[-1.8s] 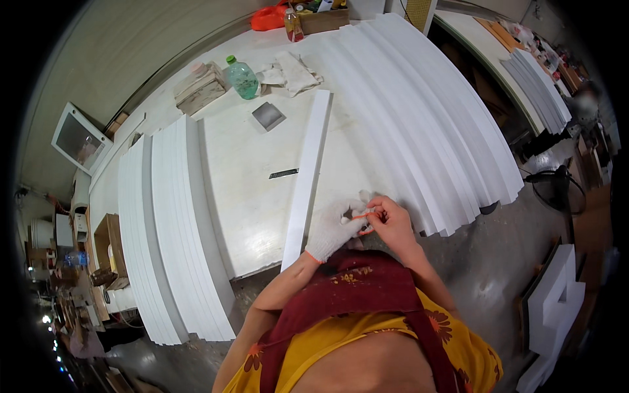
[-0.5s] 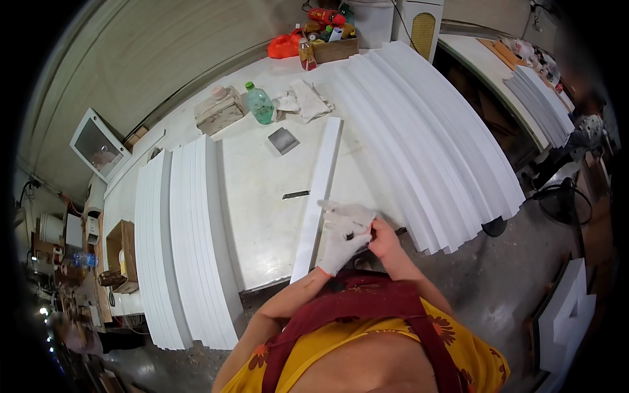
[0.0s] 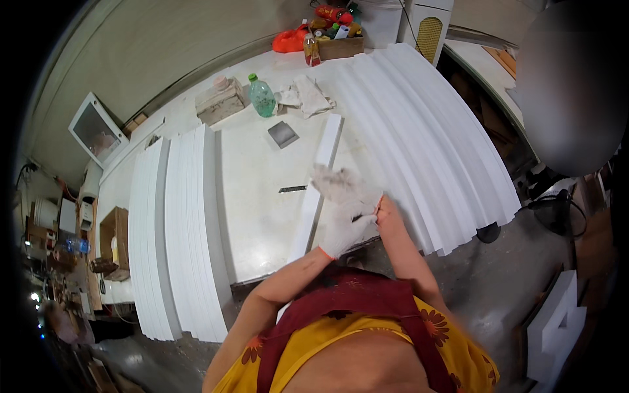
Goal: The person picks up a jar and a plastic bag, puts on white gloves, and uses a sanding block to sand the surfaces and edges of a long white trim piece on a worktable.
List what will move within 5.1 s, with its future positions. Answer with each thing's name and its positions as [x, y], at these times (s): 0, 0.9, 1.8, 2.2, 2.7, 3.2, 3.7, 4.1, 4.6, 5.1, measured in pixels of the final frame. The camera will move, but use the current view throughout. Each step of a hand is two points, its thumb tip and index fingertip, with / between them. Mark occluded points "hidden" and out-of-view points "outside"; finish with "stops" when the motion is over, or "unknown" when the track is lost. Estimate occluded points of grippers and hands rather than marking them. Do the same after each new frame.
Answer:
left hand: [372, 220]/[372, 216] [378, 234]/[378, 232] [348, 203]/[347, 202] [354, 208]/[358, 213] [338, 209]/[338, 205] [329, 205]/[328, 201] [345, 221]/[345, 224] [340, 216]/[337, 204] [347, 224]/[346, 224] [279, 301]/[273, 292]
right hand: [342, 173]/[320, 172] [356, 184]/[355, 166] [342, 222]/[341, 221] [331, 226]/[329, 223] [315, 194]/[315, 188] [333, 154]/[328, 156] [322, 174]/[314, 171] [318, 200]/[315, 200] [317, 205]/[318, 194] [344, 236]/[342, 231]

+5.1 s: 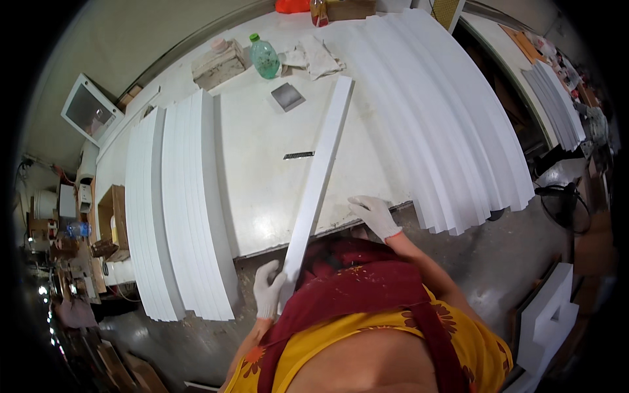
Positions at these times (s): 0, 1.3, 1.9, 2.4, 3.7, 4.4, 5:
long white trim piece: [318, 177] [335, 139] [329, 8] outside [305, 133] [312, 196] [324, 189]
left hand: [284, 275]/[277, 266] [301, 288]/[290, 283] [331, 141]/[321, 137] [352, 68]/[339, 72] [306, 293]/[294, 284] [311, 316]/[299, 305] [284, 309]/[287, 303]
right hand: [353, 207]/[350, 201] [316, 229]/[314, 232] [309, 64]/[307, 55] [326, 18]/[323, 13] [305, 205]/[296, 206] [323, 240]/[329, 248] [277, 105]/[283, 88]

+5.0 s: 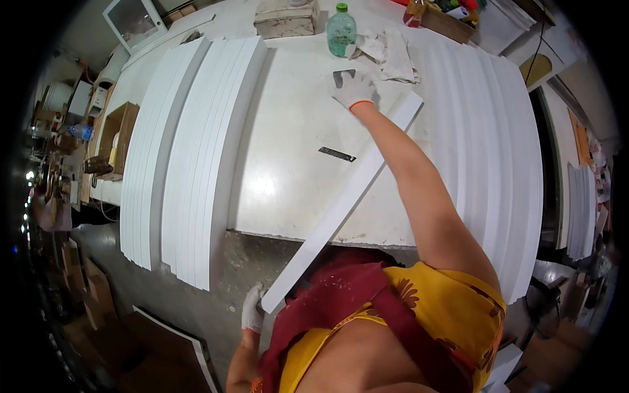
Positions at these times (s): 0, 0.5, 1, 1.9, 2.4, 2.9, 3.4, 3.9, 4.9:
long white trim piece: [347, 199] [340, 201] [340, 197] [345, 187] [320, 203] [320, 208] [318, 206] [319, 214] [308, 242]
gray sanding block: [344, 80] [358, 172] [365, 148] [414, 87] [355, 166] [331, 167] [359, 112] [368, 111] [269, 280]
left hand: [260, 293]/[264, 287] [263, 293]/[272, 290] [264, 292]/[274, 289] [270, 283]/[279, 280] [250, 308]/[259, 304] [257, 309]/[264, 301] [255, 311]/[262, 305] [258, 304]/[265, 298] [266, 300]/[273, 287]
right hand: [332, 88]/[344, 74] [366, 190]/[355, 166] [372, 158]/[364, 139] [404, 95]/[410, 83] [358, 184]/[351, 163] [345, 169]/[338, 151] [360, 127]/[354, 114] [361, 124]/[359, 109] [285, 286]/[268, 281]

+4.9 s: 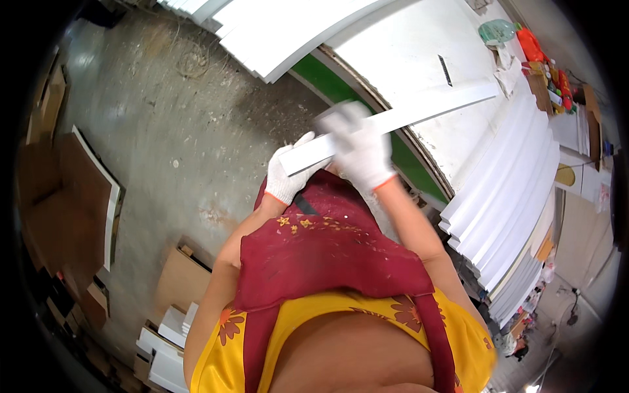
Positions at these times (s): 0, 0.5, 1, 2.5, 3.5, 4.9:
gray sanding block: [339, 119] [317, 134] [325, 138] [299, 159] [350, 135] [387, 112]
left hand: [291, 144]/[311, 135] [321, 157]/[326, 143] [325, 160]/[330, 145] [310, 141]/[327, 127] [324, 148]/[330, 134] [317, 141]/[314, 122]
right hand: [340, 140]/[327, 121] [320, 156]/[308, 143] [327, 162]/[316, 138] [316, 176]/[299, 161] [353, 159]/[343, 141] [375, 129]/[374, 104]

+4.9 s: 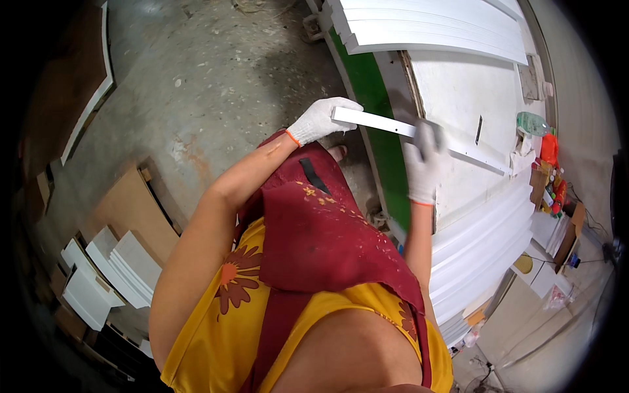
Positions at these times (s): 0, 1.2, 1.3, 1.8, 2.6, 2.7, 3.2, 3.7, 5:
long white trim piece: [432, 139] [408, 138] [404, 136] [395, 138] [414, 133] [415, 133] [395, 135] [397, 132] [399, 132]
gray sanding block: [429, 137] [489, 159] [504, 166] [494, 155] [495, 154] [504, 160] [500, 163] [475, 152] [505, 162]
left hand: [352, 127]/[357, 109] [272, 132]/[280, 117] [272, 130]/[278, 115] [264, 141]/[271, 121] [293, 124]/[286, 128] [293, 122]/[286, 129] [256, 139]/[259, 116] [267, 138]/[272, 120] [265, 131]/[269, 117]
right hand: [410, 145]/[421, 124] [479, 158]/[491, 153] [497, 163]/[506, 163] [484, 158]/[497, 151] [483, 156]/[495, 149] [496, 161]/[506, 159] [492, 161]/[500, 161] [462, 160]/[475, 144] [503, 161]/[508, 158]

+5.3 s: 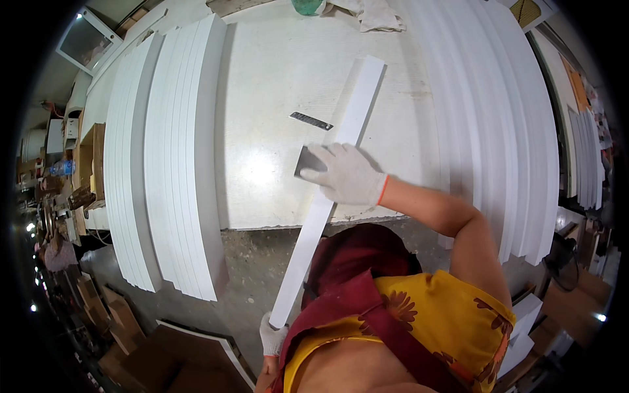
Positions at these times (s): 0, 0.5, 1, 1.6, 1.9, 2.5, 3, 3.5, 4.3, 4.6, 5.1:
long white trim piece: [323, 199] [328, 202] [322, 208] [316, 213] [313, 222] [307, 223] [309, 220] [327, 195] [319, 200] [321, 199] [325, 187]
gray sanding block: [311, 163] [301, 181] [322, 152] [283, 249] [271, 288] [290, 255] [288, 264] [280, 301] [349, 133] [339, 138] [401, 97]
left hand: [285, 323]/[277, 315] [284, 324]/[285, 314] [289, 310]/[286, 293] [284, 297]/[288, 282] [286, 296]/[286, 280] [282, 296]/[282, 277] [284, 294]/[281, 277] [281, 285]/[283, 269] [269, 306]/[273, 291] [267, 306]/[273, 291] [264, 304]/[275, 293]
right hand: [322, 163]/[305, 155] [304, 200]/[301, 186] [325, 169]/[319, 156] [294, 257]/[280, 255] [286, 295]/[275, 296] [305, 266]/[289, 263] [307, 274]/[287, 271] [299, 305]/[282, 308] [352, 149]/[336, 131] [339, 158]/[330, 139] [389, 117]/[392, 95]

